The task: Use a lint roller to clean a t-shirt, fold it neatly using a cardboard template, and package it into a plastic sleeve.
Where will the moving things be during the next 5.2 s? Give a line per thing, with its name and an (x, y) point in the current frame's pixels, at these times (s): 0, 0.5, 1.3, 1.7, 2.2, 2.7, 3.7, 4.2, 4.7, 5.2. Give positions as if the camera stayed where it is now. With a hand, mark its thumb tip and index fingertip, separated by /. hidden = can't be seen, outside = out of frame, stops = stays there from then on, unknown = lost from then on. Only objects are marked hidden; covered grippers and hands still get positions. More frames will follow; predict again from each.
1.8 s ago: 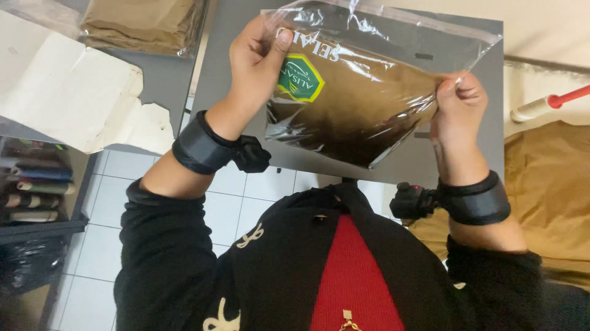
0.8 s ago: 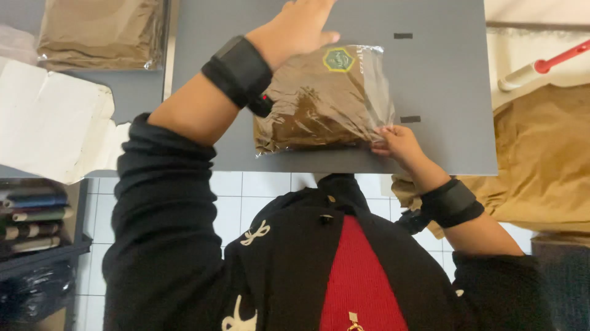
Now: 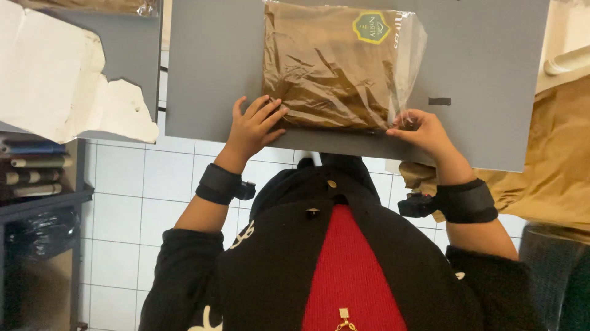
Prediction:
folded brown t-shirt in clear plastic sleeve: (336, 68) (329, 78) (340, 75) (338, 62) (353, 75) (350, 78) (426, 25) (384, 26) (374, 51) (378, 51)
left hand: (283, 129)/(285, 108) (274, 126)/(279, 124) (282, 143)/(286, 142) (286, 127)/(287, 104) (326, 34)/(326, 28) (373, 1)/(356, 1) outside (311, 64)/(317, 58) (307, 111)/(315, 112) (318, 128)/(322, 115)
right hand: (391, 134)/(396, 125) (376, 150)/(385, 138) (418, 123)/(431, 116) (409, 129)/(401, 143) (429, 93)/(417, 104) (435, 89)/(428, 94) outside (452, 79)/(456, 79) (423, 124)/(426, 119) (425, 124)/(431, 120)

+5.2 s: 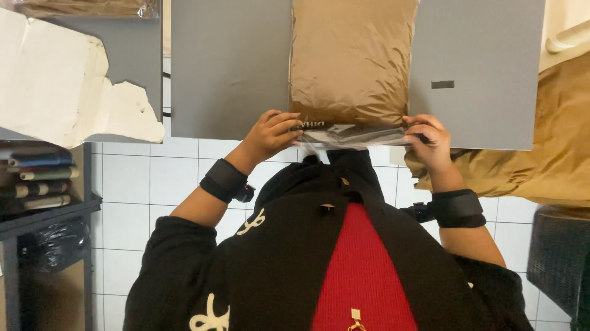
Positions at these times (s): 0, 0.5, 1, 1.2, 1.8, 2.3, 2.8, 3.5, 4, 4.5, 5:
folded brown t-shirt in clear plastic sleeve: (352, 66) (346, 65) (345, 71) (346, 78) (276, 42) hidden hidden outside outside stops
left hand: (298, 143)/(301, 131) (293, 114)/(293, 110) (293, 109)/(290, 95) (295, 112)/(292, 104) (289, 84)/(286, 74) (131, 25)/(118, 12) (129, 70)/(116, 54) (122, 63)/(112, 46) (126, 70)/(116, 56) (116, 77)/(114, 71) (311, 114)/(321, 115)
right hand: (403, 135)/(409, 131) (402, 112)/(406, 119) (401, 115)/(405, 112) (393, 122)/(391, 121) (332, 105)/(328, 86) outside outside outside outside (343, 43)/(340, 30) (412, 248)/(414, 238)

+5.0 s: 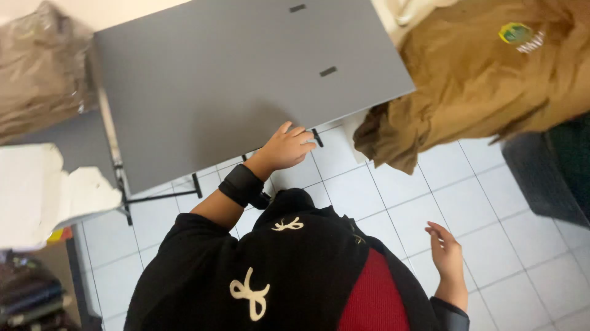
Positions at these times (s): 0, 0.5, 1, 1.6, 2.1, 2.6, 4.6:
loose brown long-sleeve t-shirt: (489, 74) (489, 74) (489, 74) (489, 74) (428, 44) (479, 92) (268, 58)
left hand: (302, 150)/(311, 148) (313, 137)/(325, 113) (330, 137)/(346, 113) (371, 140)/(361, 123) (375, 132)/(368, 122) (385, 78)/(381, 58) unknown
right hand: (435, 231)/(431, 222) (416, 223)/(414, 215) (496, 105)/(495, 98) outside outside outside outside

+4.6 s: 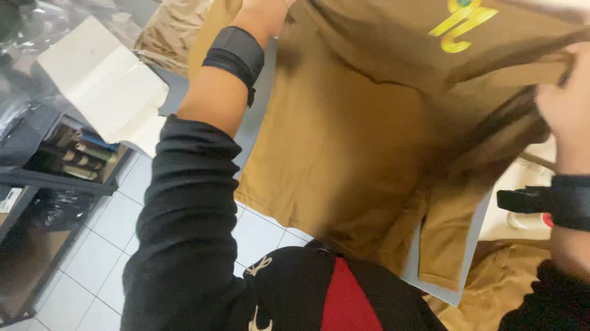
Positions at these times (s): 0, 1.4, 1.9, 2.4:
loose brown long-sleeve t-shirt: (378, 120) (392, 220) (396, 224) (408, 224)
right hand: (541, 78)/(554, 58) (473, 308)/(481, 298) (414, 292)/(438, 278) (464, 294)/(476, 278)

